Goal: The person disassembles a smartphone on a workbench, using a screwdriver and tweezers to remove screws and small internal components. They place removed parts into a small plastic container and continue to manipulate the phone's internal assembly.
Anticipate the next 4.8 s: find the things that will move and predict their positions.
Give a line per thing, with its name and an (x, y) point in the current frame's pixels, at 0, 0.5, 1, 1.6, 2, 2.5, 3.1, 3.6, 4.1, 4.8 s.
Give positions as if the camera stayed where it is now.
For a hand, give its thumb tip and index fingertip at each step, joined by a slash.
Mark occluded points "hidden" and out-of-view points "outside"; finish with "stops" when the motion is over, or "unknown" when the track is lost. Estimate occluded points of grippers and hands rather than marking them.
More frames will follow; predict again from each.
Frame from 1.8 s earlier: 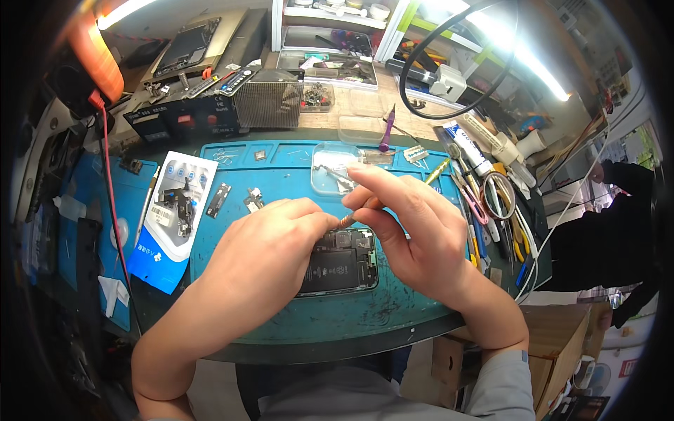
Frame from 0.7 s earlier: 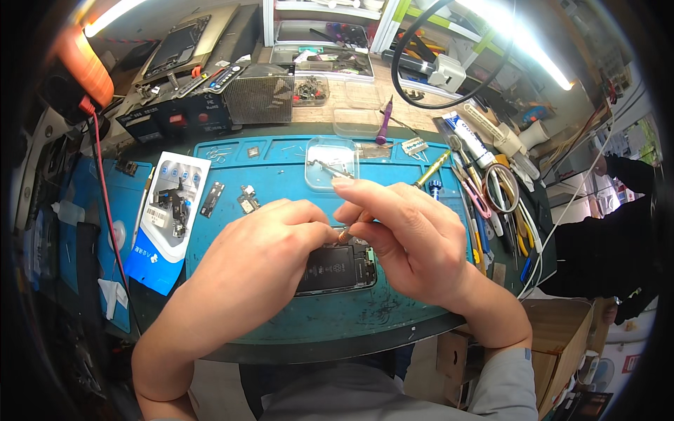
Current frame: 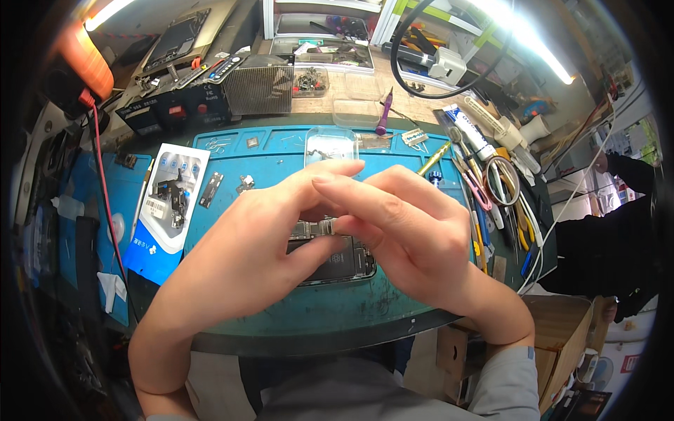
copper and silver screwdriver: hidden hidden (345, 216) (352, 210) (366, 204) (386, 197) (378, 202) (474, 155) (511, 157) (466, 235)
blue screwdriver: (434, 180) (434, 180) (434, 180) (434, 180) (434, 180) (434, 180) (434, 180) (434, 180) (434, 180) (455, 190)
left hand: (334, 238)/(355, 174) (334, 231)/(349, 166) (339, 231)/(349, 172) (326, 236)/(339, 203) (307, 224)/(319, 203) (310, 219)/(307, 206) (315, 232)/(314, 217) (251, 165)/(251, 156) (260, 172)/(257, 165) (239, 134)/(237, 130)
right hand: (342, 228)/(320, 184) (352, 221)/(321, 174) (349, 218)/(315, 169) (351, 220)/(318, 159) (343, 225)/(324, 162) (360, 212)/(365, 140) (360, 212)/(366, 140) (460, 156)/(499, 88) (491, 152)/(515, 105) (448, 196)/(458, 150)

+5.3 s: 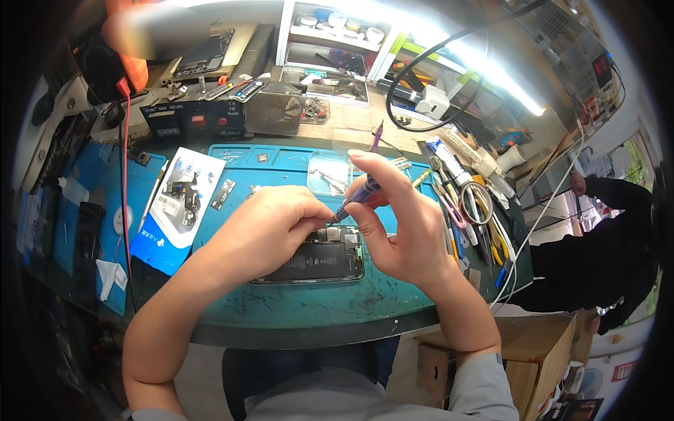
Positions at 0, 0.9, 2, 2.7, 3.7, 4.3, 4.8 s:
blue screwdriver: (358, 196) (344, 197) (339, 196) (344, 193) (417, 168) (431, 167) (438, 166)
left hand: (317, 226)/(323, 216) (312, 233)/(313, 222) (311, 229)/(307, 218) (307, 229)/(309, 216) (308, 230)/(308, 222) (280, 191)/(276, 185) (265, 182)/(267, 172)
right hand: (351, 206)/(350, 152) (338, 212)/(328, 159) (323, 216)/(325, 149) (322, 216)/(329, 144) (379, 177)/(417, 106) (387, 169)/(426, 107) (399, 168)/(430, 110)

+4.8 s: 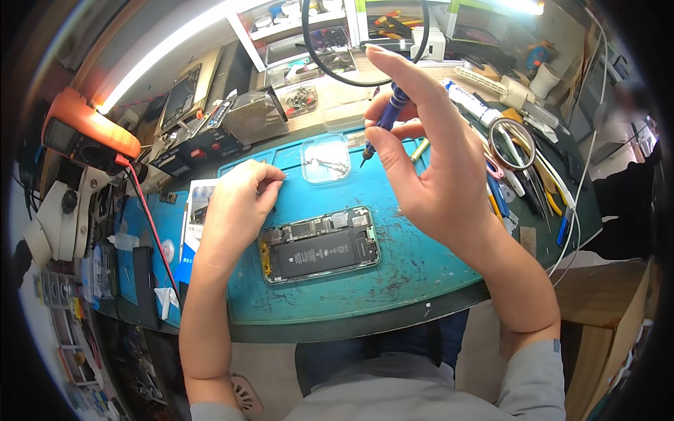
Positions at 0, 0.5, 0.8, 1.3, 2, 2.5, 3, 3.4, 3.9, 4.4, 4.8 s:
blue screwdriver: (385, 119) (396, 112) (396, 108) (406, 102) (410, 96) (413, 93) (414, 94) (412, 95) (409, 101) (408, 106) (404, 126)
left hand: (277, 184)/(276, 175) (283, 192)/(285, 185) (266, 178)/(268, 169) (264, 181)/(257, 175) (306, 236)/(311, 227) (310, 235)/(310, 228) (312, 233)/(309, 225) (298, 242)/(310, 219) (303, 250)/(323, 208) (308, 241)/(323, 211) (316, 236)/(327, 210)
right hand: (374, 133)/(368, 55) (386, 123)/(376, 54) (384, 120)/(372, 48) (391, 110)/(390, 44) (393, 104)/(395, 33) (398, 103)/(402, 47) (397, 100)/(395, 34) (396, 100)/(390, 35) (397, 109)/(392, 45) (396, 113)/(389, 47) (399, 139)/(390, 90)

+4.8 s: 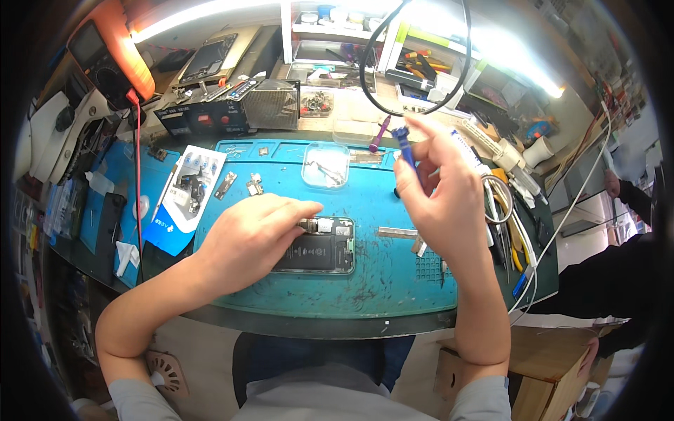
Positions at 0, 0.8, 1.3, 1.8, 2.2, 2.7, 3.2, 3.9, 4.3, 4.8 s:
opened smartphone: (307, 247) (308, 247) (306, 255) (305, 258) (305, 260) (303, 258) (309, 262) (311, 261) (312, 261) (308, 257)
blue screwdriver: (408, 158) (403, 230) stops
metal tweezers with yellow band: hidden hidden hidden hidden (454, 221) (490, 264) (386, 263) stops
left hand: (296, 234)/(315, 212) (297, 289)/(317, 222) (292, 292)/(315, 239) (279, 295)/(308, 241) (276, 292)/(304, 239) (286, 294)/(311, 243) (286, 301)/(311, 248) (285, 304)/(310, 248) (283, 303)/(310, 247) (282, 300)/(310, 234)
right hand: (400, 168)/(407, 123) (453, 207)/(440, 186) (461, 246)/(459, 229) (492, 232)/(494, 221) (451, 240)/(460, 238) (491, 236)/(485, 214) (356, 263)/(349, 235) (352, 267)/(345, 244) stops

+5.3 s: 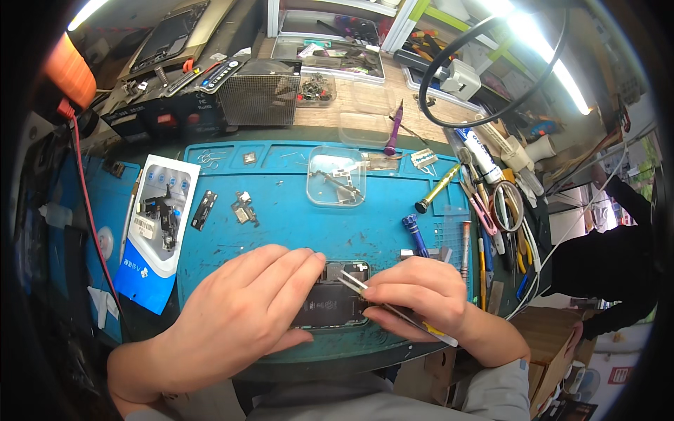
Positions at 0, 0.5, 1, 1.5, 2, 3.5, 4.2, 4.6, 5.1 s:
opened smartphone: (322, 297) (322, 296) (320, 296) (323, 297) hidden (321, 296) (317, 294) (321, 295) (339, 292)
metal tweezers with yellow band: (402, 310) (407, 311) (398, 313) (402, 309) (402, 308) (348, 321) (410, 200) (436, 189) (447, 237)
small metal bracket: hidden hidden (325, 272) (325, 272) (325, 272) (313, 293) (343, 165) hidden hidden
left hand: (299, 340)/(318, 266) (302, 336)/(328, 273) (296, 339)/(314, 272) (289, 341)/(312, 287) unknown
right hand: (366, 306)/(368, 291) (372, 299)/(375, 286) (367, 301)/(358, 294) (367, 300)/(356, 292) (364, 301)/(355, 292) (361, 319)/(348, 316) (369, 185)/(358, 162) (397, 177)/(382, 164) (443, 235)/(440, 220)

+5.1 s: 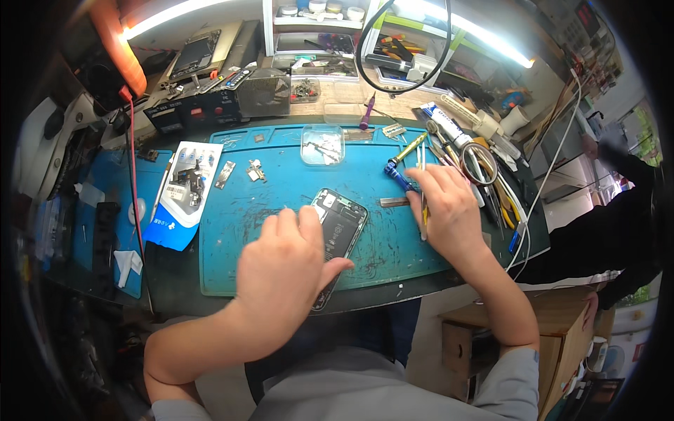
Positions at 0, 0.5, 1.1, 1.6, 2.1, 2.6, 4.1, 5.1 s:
opened smartphone: (333, 240) (323, 252) (323, 252) (347, 264) (347, 263) (347, 263) (347, 262) (328, 244)
metal tweezers with yellow band: (423, 193) (389, 204) (357, 247) (347, 243) (343, 242) (346, 242) (371, 235) (439, 200)
left hand: (331, 260)/(299, 233) (298, 330)/(280, 263) (325, 304)/(308, 264) (317, 293)/(321, 260) (317, 292)/(321, 259) (316, 291)/(322, 258) (327, 300)/(316, 253) (294, 287)/(328, 208)
right hand: (421, 192)/(413, 177) (408, 214)/(392, 204) (355, 254)/(365, 243) (350, 249)/(362, 241) (354, 248)/(362, 241) (351, 247)/(362, 241) (372, 240)/(375, 229) (437, 186)/(448, 192)

